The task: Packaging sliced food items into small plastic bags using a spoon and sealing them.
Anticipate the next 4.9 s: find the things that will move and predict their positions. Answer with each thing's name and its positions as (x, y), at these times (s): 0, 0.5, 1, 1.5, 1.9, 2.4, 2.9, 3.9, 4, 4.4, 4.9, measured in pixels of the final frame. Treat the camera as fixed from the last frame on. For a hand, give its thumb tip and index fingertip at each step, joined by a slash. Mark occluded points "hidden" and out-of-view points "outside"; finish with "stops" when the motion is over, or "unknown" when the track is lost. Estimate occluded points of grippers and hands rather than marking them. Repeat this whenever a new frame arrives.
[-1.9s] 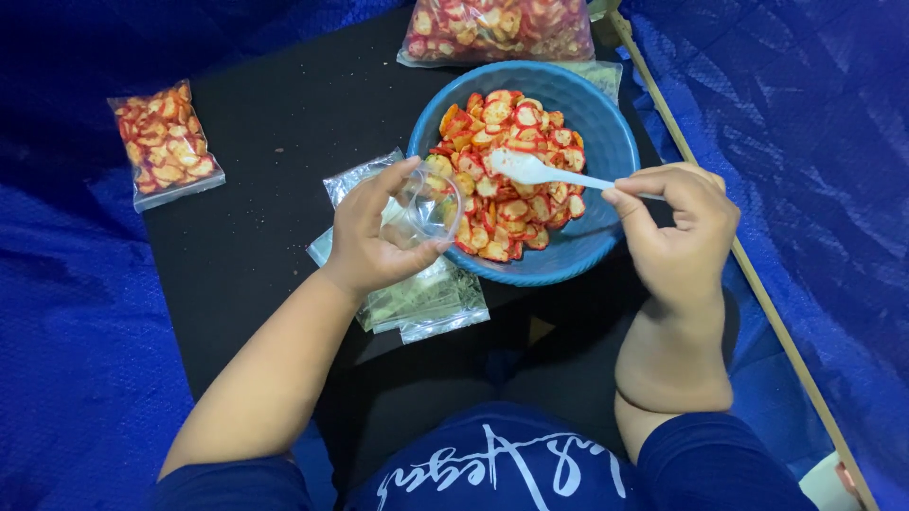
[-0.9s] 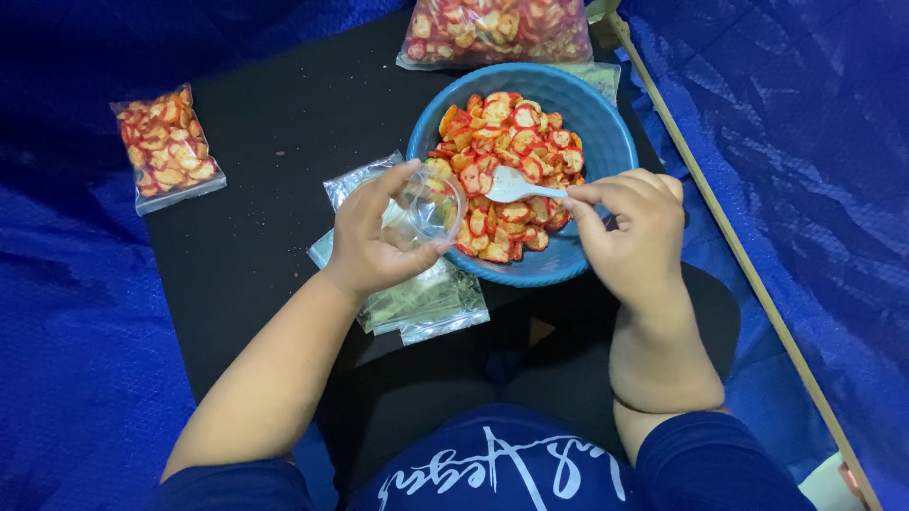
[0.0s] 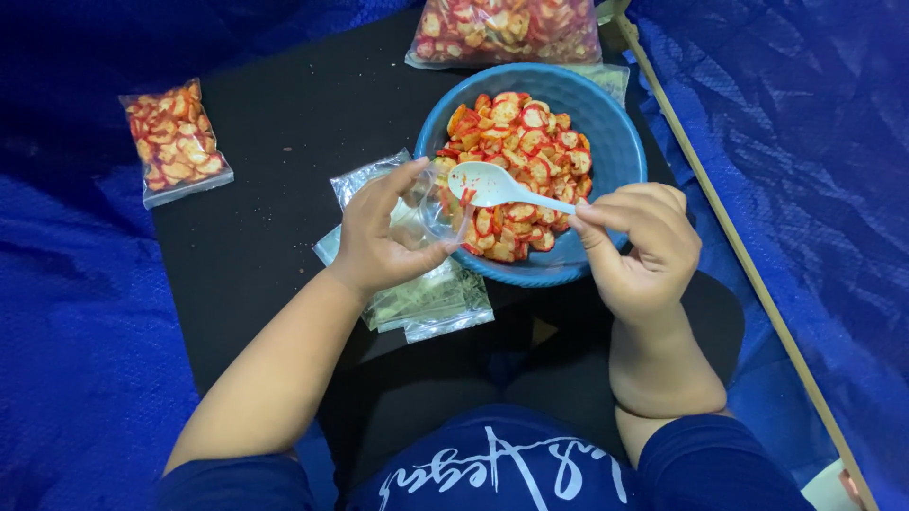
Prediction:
white plastic spoon: (523, 196) (519, 198) (564, 200) (511, 205) (512, 202) (541, 174) (551, 163) (574, 190) (560, 195) (534, 206) (547, 183)
right hand: (570, 206)/(574, 211) (561, 218)/(564, 227) (600, 204)/(609, 201) (536, 222)/(537, 219) (557, 212)/(548, 206) (596, 204)/(589, 191) (604, 189)/(590, 192) (589, 206)/(581, 203) (577, 204)/(567, 204) (553, 206)/(551, 208) (586, 187)/(577, 185)

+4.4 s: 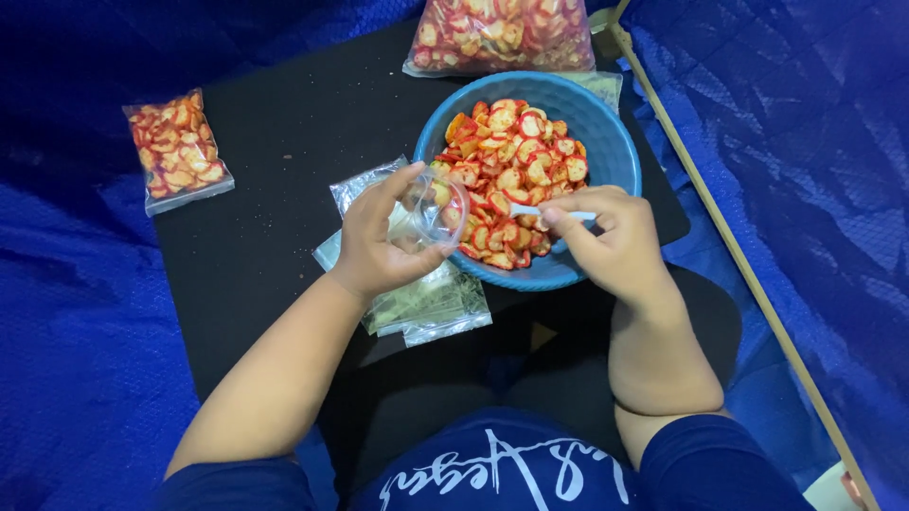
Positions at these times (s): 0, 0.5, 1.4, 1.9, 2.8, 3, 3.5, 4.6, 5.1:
white plastic spoon: (533, 212) (546, 189) (509, 207) (535, 216) (547, 186) (525, 201) (521, 219) (537, 192) (552, 182)
right hand: (552, 212)/(549, 213) (583, 193)/(574, 191) (552, 245)/(545, 233) (551, 222)/(552, 226) (605, 206)/(587, 207) (567, 241)/(558, 227) (543, 227)/(535, 225) (589, 217)/(577, 211) (584, 210)/(576, 204)

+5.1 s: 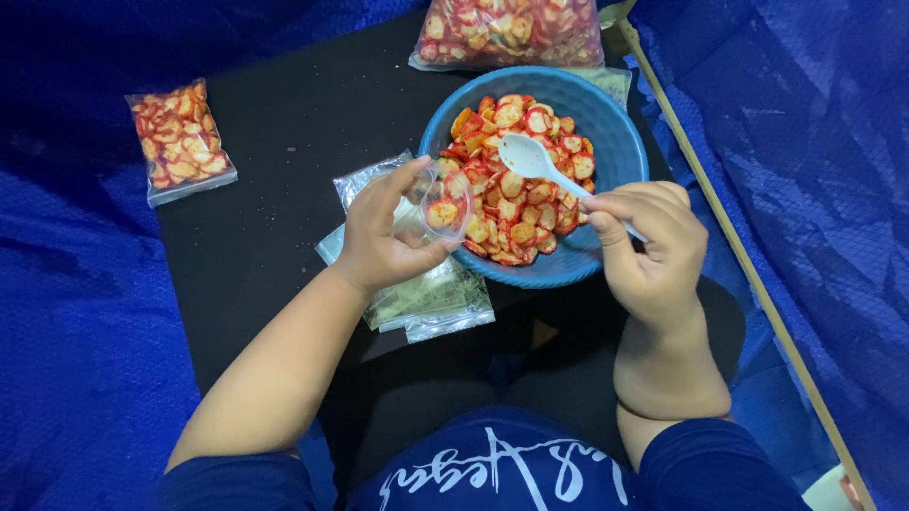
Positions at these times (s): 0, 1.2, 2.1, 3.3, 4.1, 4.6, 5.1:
white plastic spoon: (560, 179) (526, 206) (528, 212) (524, 198) (561, 160) (519, 188) (557, 178)
right hand: (592, 207)/(584, 201) (528, 240)/(534, 233) (551, 217)/(548, 218) (547, 196)/(547, 197) (609, 173)/(603, 177) (567, 205)/(565, 202) (592, 188)/(596, 183)

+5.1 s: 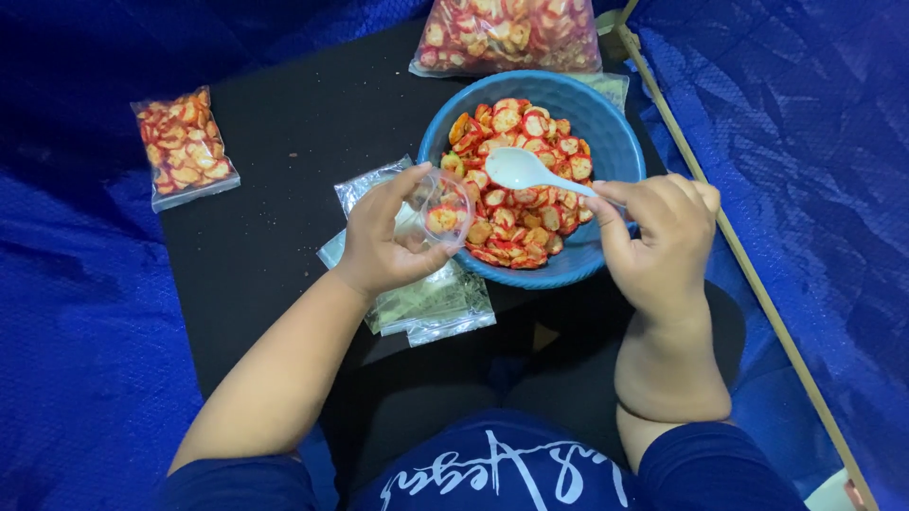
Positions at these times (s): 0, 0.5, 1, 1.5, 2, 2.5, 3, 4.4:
white plastic spoon: (554, 180) (597, 229) (546, 240) (514, 238) (546, 204) (566, 187) (570, 185) (555, 196)
right hand: (589, 190)/(592, 185) (644, 227)/(613, 218) (568, 228)/(564, 235) (539, 246)/(538, 245) (573, 225)/(573, 218) (591, 209)/(590, 207) (593, 204)/(593, 203) (584, 211)/(583, 207)

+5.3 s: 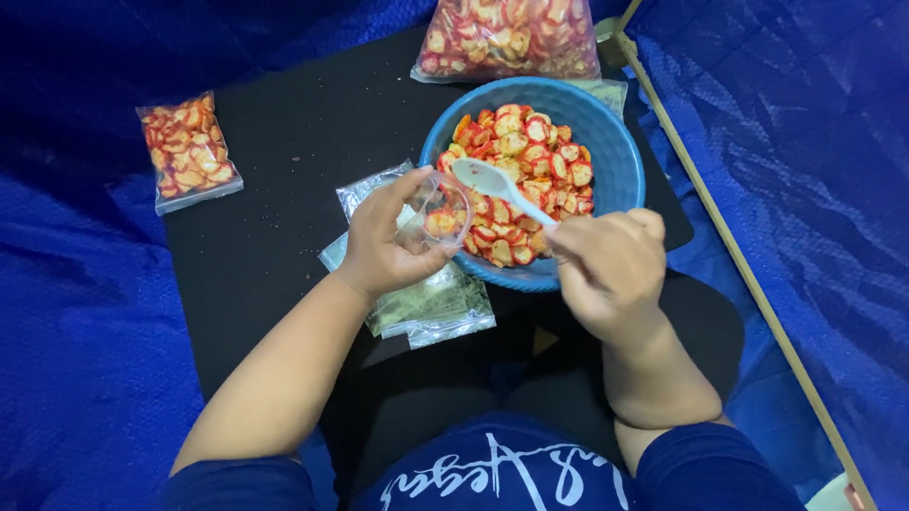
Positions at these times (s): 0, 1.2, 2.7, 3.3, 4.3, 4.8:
white plastic spoon: (518, 200) (541, 225) (523, 202) (515, 216) (509, 237) (531, 193)
right hand: (550, 229)/(541, 235) (561, 227)/(555, 234) (553, 228)/(554, 232) (546, 223)/(541, 229) (542, 243)/(539, 242) (559, 225)/(560, 218)

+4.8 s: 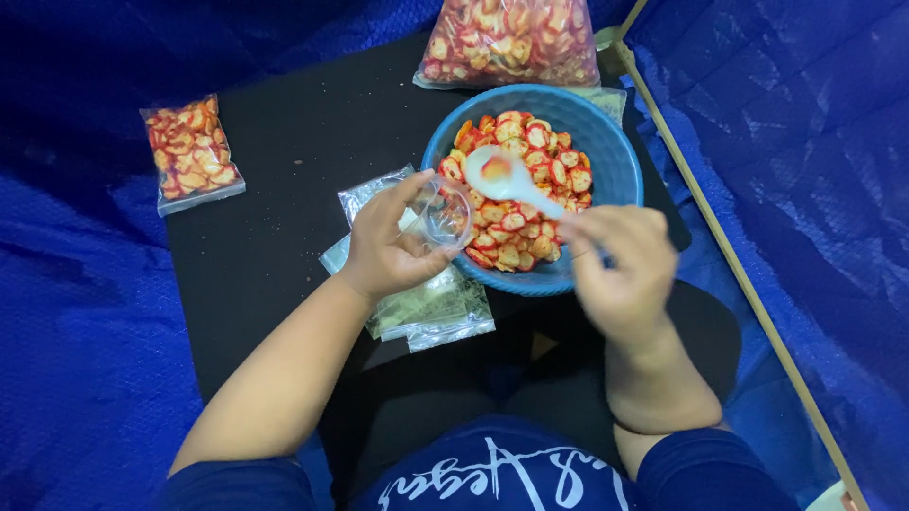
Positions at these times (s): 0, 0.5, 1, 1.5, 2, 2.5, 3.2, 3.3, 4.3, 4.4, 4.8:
white plastic spoon: (533, 197) (539, 205) (520, 234) (506, 239) (518, 243) (544, 221) (557, 201) (538, 220) (522, 224) (528, 221) (539, 208)
right hand: (560, 229)/(561, 222) (567, 229)/(580, 227) (546, 253)/(539, 255) (514, 257)/(509, 249) (541, 243)/(535, 249) (577, 223)/(576, 217) (584, 238)/(580, 225) (570, 251)/(565, 244) (554, 236)/(546, 234) (559, 232)/(554, 231) (580, 233)/(576, 226)

